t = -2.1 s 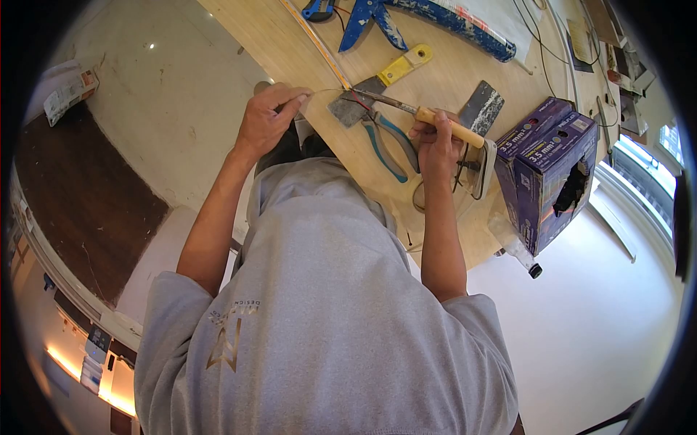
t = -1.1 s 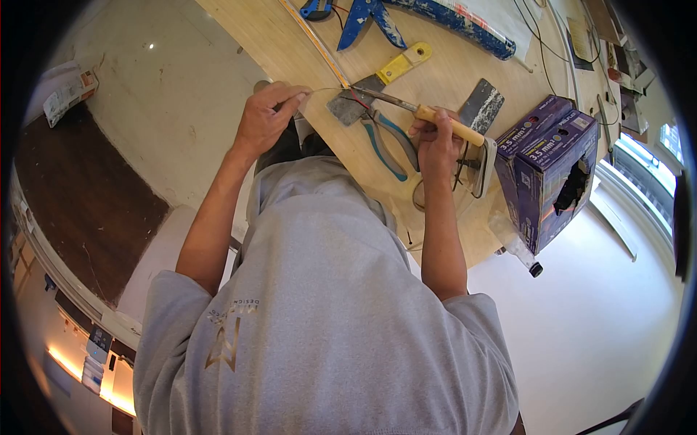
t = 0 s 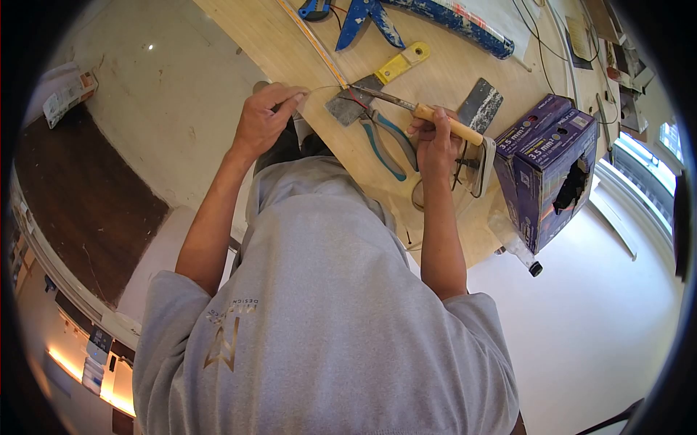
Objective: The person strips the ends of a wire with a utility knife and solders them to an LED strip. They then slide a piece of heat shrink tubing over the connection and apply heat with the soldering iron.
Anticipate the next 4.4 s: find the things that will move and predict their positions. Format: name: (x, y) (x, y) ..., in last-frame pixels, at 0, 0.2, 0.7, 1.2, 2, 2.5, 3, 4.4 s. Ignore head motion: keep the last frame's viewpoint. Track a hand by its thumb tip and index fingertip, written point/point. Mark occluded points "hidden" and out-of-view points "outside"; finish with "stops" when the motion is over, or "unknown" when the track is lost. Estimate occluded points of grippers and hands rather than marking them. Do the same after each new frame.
thin solder wire: (319, 88) (319, 89) (320, 88) (319, 89) (297, 80) (299, 53) stops
left hand: (299, 98)/(303, 92) (298, 98)/(303, 91) (297, 99)/(304, 91) (297, 99)/(303, 91) (282, 91)/(285, 87) (286, 68)/(289, 66) stops

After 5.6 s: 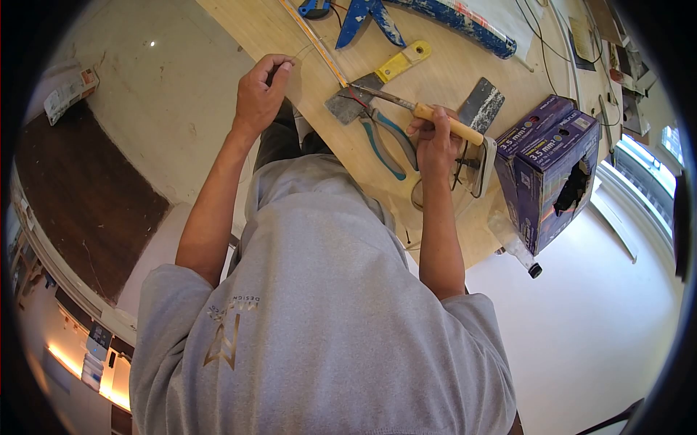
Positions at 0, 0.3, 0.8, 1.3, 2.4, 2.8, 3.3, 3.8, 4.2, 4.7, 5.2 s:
thin solder wire: (301, 52) (301, 52) (300, 52) (301, 52) (320, 83) (320, 84) (324, 85) (330, 88) stops
left hand: (287, 67)/(289, 64) (288, 66)/(290, 64) (288, 67)/(290, 64) (287, 67)/(289, 64) (299, 95)/(301, 89) (299, 96)/(302, 90) (307, 98)/(311, 90) (319, 97)/(318, 89) (319, 95)/(319, 88) stops

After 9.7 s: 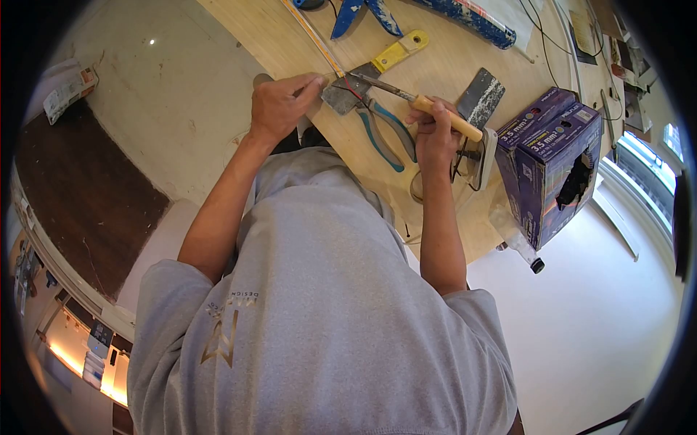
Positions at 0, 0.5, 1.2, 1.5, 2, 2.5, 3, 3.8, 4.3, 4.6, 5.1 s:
soldering iron with wooden handle: (420, 102) (423, 101) (427, 99) (427, 98) (429, 98) (428, 98) (428, 99) (430, 98) (431, 98) (431, 98) (445, 108)
thin solder wire: (328, 76) (286, 62) hidden hidden hidden hidden hidden hidden hidden hidden hidden
LED strip: (311, 33) (311, 33) (311, 33) (311, 33) (311, 33) (311, 33) (310, 30) (320, 33) (316, 35) (310, 37) (297, 23)
left hand: (318, 83)/(316, 79) (279, 69)/(277, 64) (328, 95)/(332, 77) (352, 107)/(357, 93) (350, 104)/(360, 93) (326, 89)/(332, 74) (302, 47)/(316, 36) (315, 43)/(323, 31) (312, 48)/(320, 37) (303, 50)/(316, 39) (305, 44)/(312, 33)
right hand: (436, 104)/(430, 99) (440, 104)/(432, 97) (447, 104)/(434, 96) (448, 104)/(434, 97) (449, 105)/(436, 96) (449, 104)/(435, 97) (449, 104)/(435, 97) (452, 105)/(439, 98) (453, 105)/(440, 98) (453, 105)/(439, 98) (471, 121)/(455, 108)

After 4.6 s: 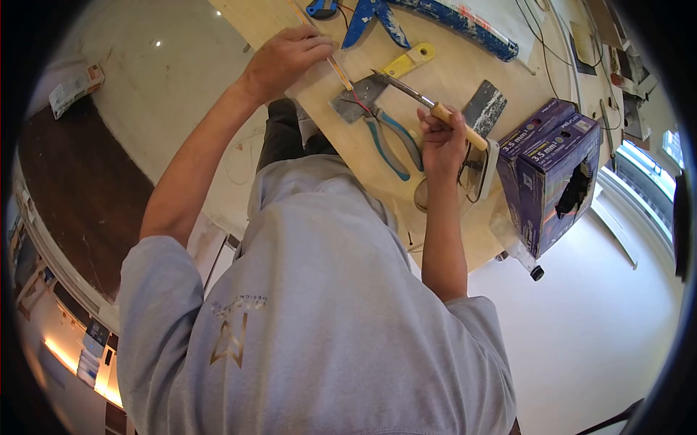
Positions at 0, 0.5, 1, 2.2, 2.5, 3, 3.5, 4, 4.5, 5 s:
soldering iron with wooden handle: (437, 109) (451, 118) (435, 130) (433, 126) (436, 124) (431, 125) (433, 123) (433, 120) (442, 116) (444, 110)
LED strip: (322, 46) (313, 30) (314, 29) (315, 33) (314, 33) (314, 33) (316, 33) (319, 33) (321, 36) (320, 40)
right hand: (458, 116)/(444, 109) (475, 132)/(460, 119) (456, 137)/(446, 126) (452, 131)/(442, 122) (455, 129)/(446, 122) (451, 128)/(441, 121) (452, 127)/(444, 119) (453, 125)/(446, 118) (459, 121)/(449, 115) (471, 119)/(453, 114)

